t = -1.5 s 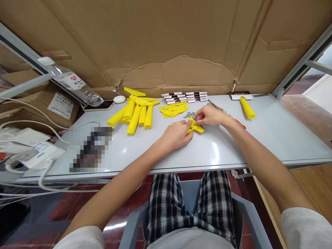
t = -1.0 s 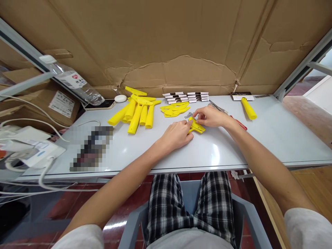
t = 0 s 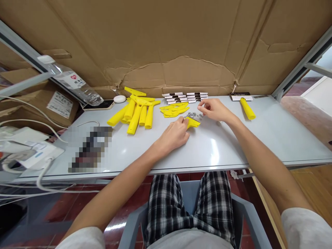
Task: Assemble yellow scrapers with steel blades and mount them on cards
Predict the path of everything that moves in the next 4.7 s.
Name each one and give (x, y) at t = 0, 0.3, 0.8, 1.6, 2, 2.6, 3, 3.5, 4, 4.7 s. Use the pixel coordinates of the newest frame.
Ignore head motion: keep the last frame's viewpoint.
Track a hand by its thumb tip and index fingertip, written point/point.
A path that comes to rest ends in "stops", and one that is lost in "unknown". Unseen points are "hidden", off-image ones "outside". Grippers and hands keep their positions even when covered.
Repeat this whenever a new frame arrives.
yellow plastic scraper: (189, 124) (175, 130) (178, 127) (177, 130) (178, 131) (176, 130) stops
right hand: (198, 108)/(198, 111) (203, 108)/(203, 109) (203, 118)/(203, 119) (200, 113)/(194, 116) (192, 113)/(190, 112) (190, 111)/(189, 110) (190, 112)/(189, 111) (198, 113)/(199, 114) (205, 116)/(200, 116) (204, 117)/(198, 116)

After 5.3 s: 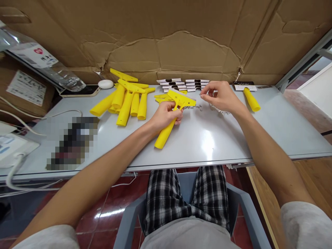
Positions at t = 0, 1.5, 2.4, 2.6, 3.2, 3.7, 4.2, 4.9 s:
yellow plastic scraper: (173, 119) (171, 117) (171, 118) (170, 118) (169, 117) (166, 115) stops
red-handled screwdriver: (243, 115) (243, 115) (241, 103) (228, 87) (193, 141) (215, 73) (210, 85) (225, 79)
left hand: (184, 117)/(179, 113) (181, 114)/(179, 107) (181, 114)/(178, 107) (180, 112)/(176, 105) (178, 111)/(174, 104) (173, 106)/(169, 99) (175, 107)/(169, 101) (175, 108)/(170, 102)
right hand: (200, 97)/(201, 98) (204, 91)/(216, 96) (247, 106)/(248, 98) (245, 74)/(247, 64) (194, 141)/(196, 136) (219, 91)/(214, 85) (217, 91)/(215, 83) (238, 79)/(245, 75)

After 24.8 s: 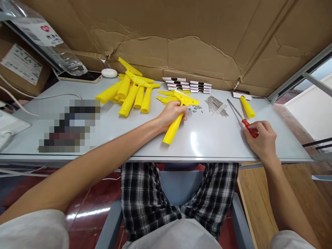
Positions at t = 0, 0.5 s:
yellow plastic scraper: (178, 117) (184, 122)
red-handled screwdriver: (243, 120) (237, 115)
left hand: (188, 113)/(183, 111) (195, 111)/(194, 112)
right hand: (245, 128)/(248, 129) (198, 148)/(192, 138)

